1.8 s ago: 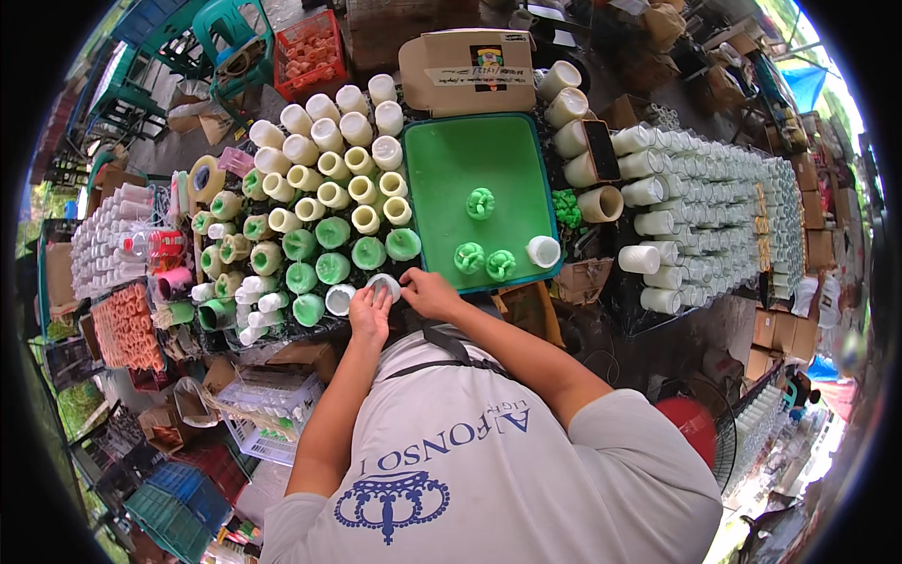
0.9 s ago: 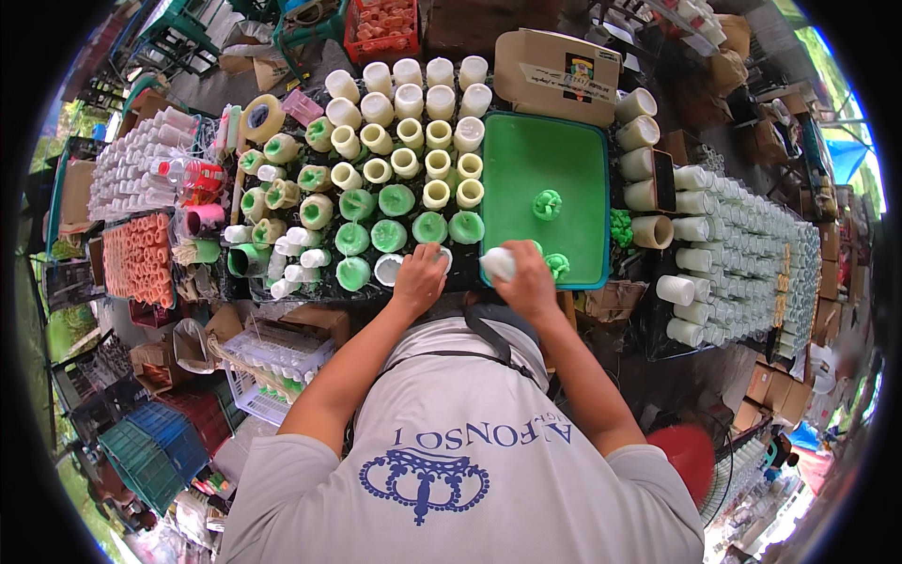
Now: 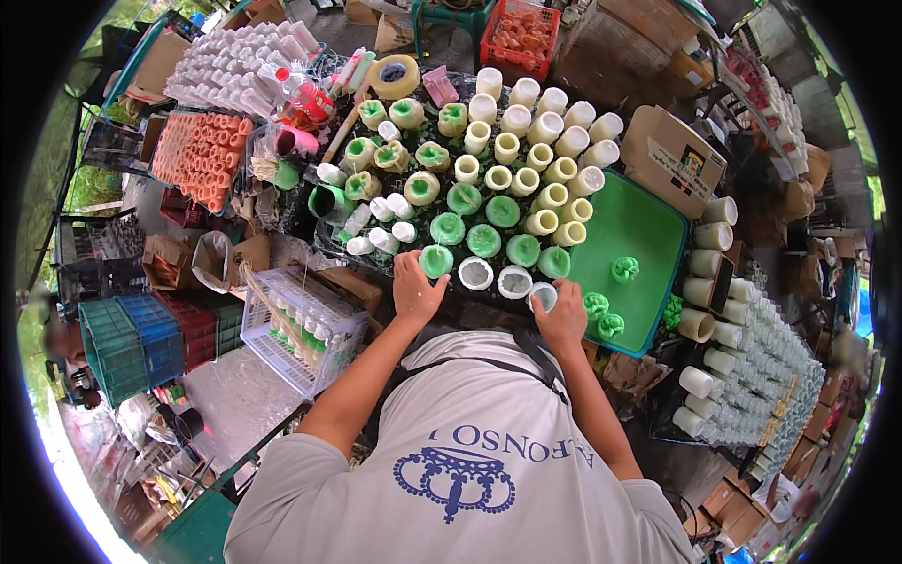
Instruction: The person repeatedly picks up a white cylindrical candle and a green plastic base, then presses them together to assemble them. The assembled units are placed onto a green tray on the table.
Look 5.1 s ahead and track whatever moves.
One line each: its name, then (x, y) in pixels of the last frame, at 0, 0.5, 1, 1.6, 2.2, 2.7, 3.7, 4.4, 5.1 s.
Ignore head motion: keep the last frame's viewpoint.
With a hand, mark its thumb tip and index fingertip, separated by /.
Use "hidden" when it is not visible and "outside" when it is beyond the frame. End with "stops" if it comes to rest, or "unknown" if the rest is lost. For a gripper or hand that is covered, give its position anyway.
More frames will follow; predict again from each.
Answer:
green ribbed candle: (435, 261) (438, 258) (439, 260) (444, 256) (461, 242) (477, 245) (473, 248) stops
left hand: (447, 276)/(423, 250) (450, 275)/(426, 244) (452, 275)/(424, 248) (456, 276)/(435, 247) (476, 261)/(451, 232) (465, 233)/(472, 227) (453, 238)/(467, 230) (450, 239)/(460, 227) (446, 240)/(458, 229)
right hand: (533, 299)/(556, 284) (481, 289)/(489, 274) (456, 267)/(462, 253) (452, 240)/(447, 236) (466, 236)/(460, 231) (493, 232)/(479, 226) stops

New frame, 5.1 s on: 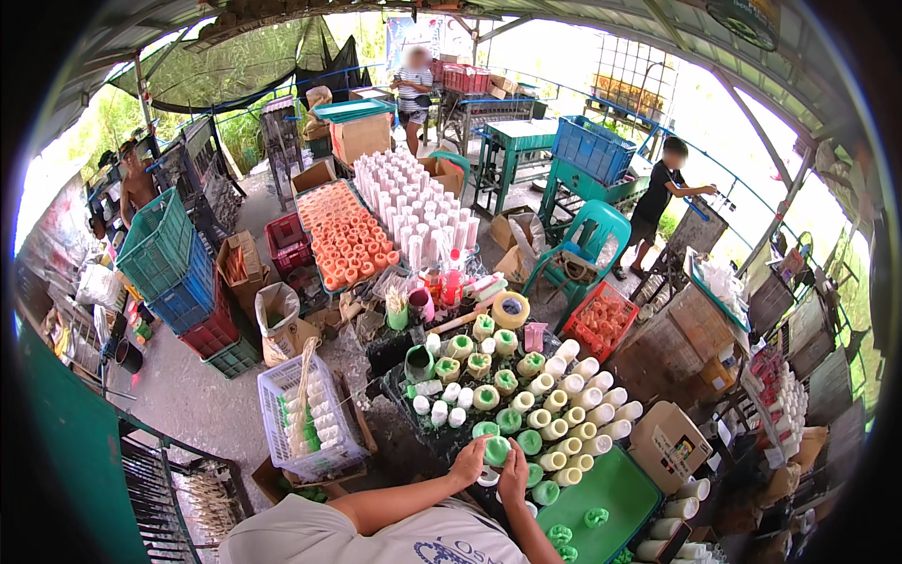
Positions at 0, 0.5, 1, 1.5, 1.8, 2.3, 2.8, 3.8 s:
green ribbed candle: (496, 451) (494, 450) (501, 456) (503, 455) (490, 456) (490, 467) (488, 447) (485, 437)
white silicone mold: hidden (500, 441) (511, 449) (508, 444) (498, 447) (498, 451) (505, 446) (522, 433)
left hand: (482, 440)/(492, 438) (474, 437)/(490, 436) (484, 441)/(494, 441) (483, 436)/(499, 441) (473, 432)/(495, 438) (475, 437)/(499, 445) (487, 432)/(487, 435) (480, 413)/(497, 420)

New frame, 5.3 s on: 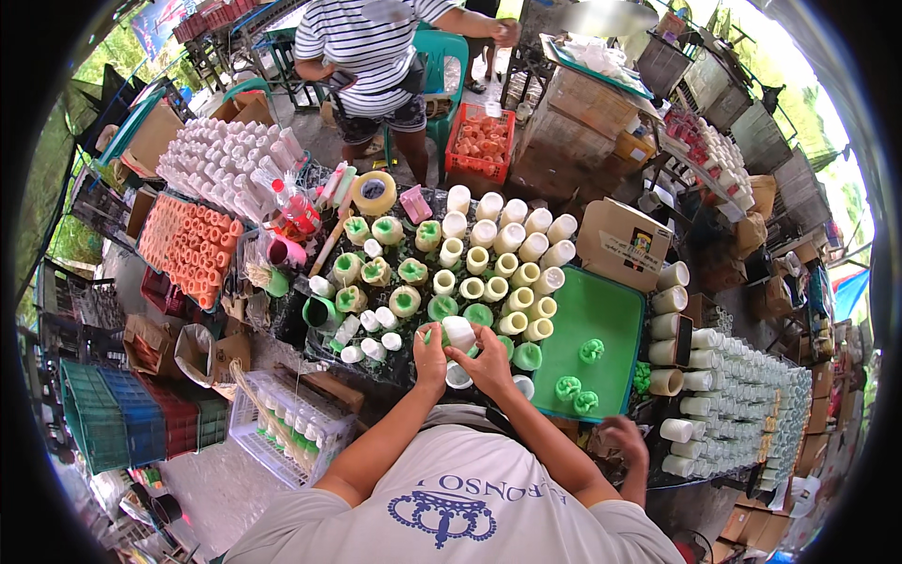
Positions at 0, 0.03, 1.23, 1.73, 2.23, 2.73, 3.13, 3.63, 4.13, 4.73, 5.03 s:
green ribbed candle: (437, 337) (436, 337) (355, 357) (333, 357) (352, 350) (393, 342) (431, 337) (456, 334) (467, 336) (466, 341) (465, 343)
white silicone mold: (458, 333) (457, 332) (354, 340) (332, 339) (350, 328) (413, 331) (444, 318) (476, 320) (486, 316) (493, 325) (493, 325)
left hand: (433, 324)/(437, 326) (432, 323)/(435, 326) (337, 345)/(347, 344) (310, 357)/(326, 345) (337, 334)/(348, 334) (391, 328)/(394, 324) (430, 329)/(429, 318) (442, 314)/(454, 315) (456, 313)/(476, 319) (455, 320)/(480, 321) (453, 327)/(480, 326)
right hand: (448, 348)/(466, 331) (448, 348)/(467, 330) (358, 345)/(366, 339) (333, 352)/(337, 330) (360, 337)/(359, 325) (406, 339)/(419, 320) (452, 331)/(457, 326) (471, 332)/(488, 316) (489, 340)/(496, 319) (488, 349)/(497, 321) (501, 347)/(501, 326)

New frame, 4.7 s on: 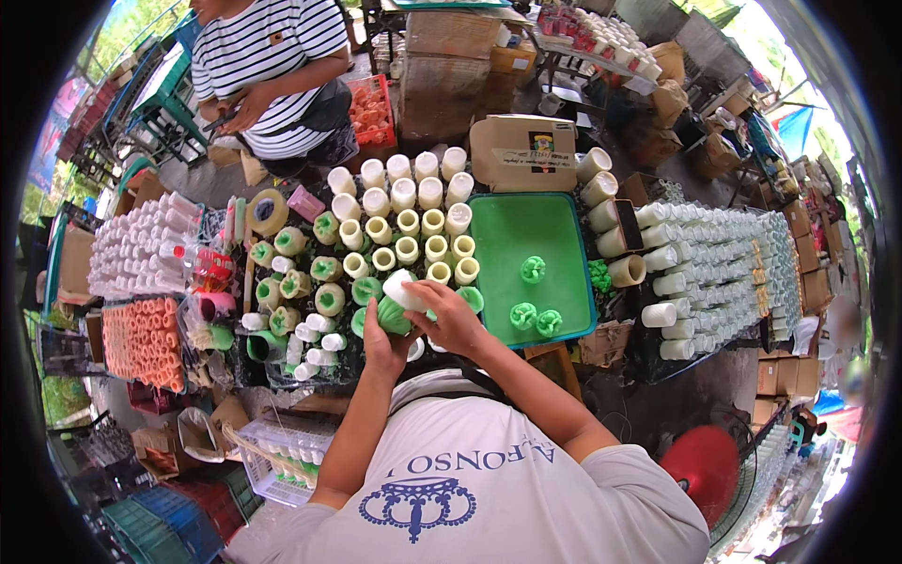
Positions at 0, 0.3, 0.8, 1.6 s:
white silicone mold: (403, 290) (403, 290) (410, 298) (420, 306)
left hand: (372, 300)/(400, 290) (375, 307)/(402, 294) (364, 307)/(389, 296) (352, 305)/(385, 297)
right hand: (409, 315)/(406, 285) (421, 308)/(411, 287) (408, 323)/(421, 265) (411, 328)/(411, 286)

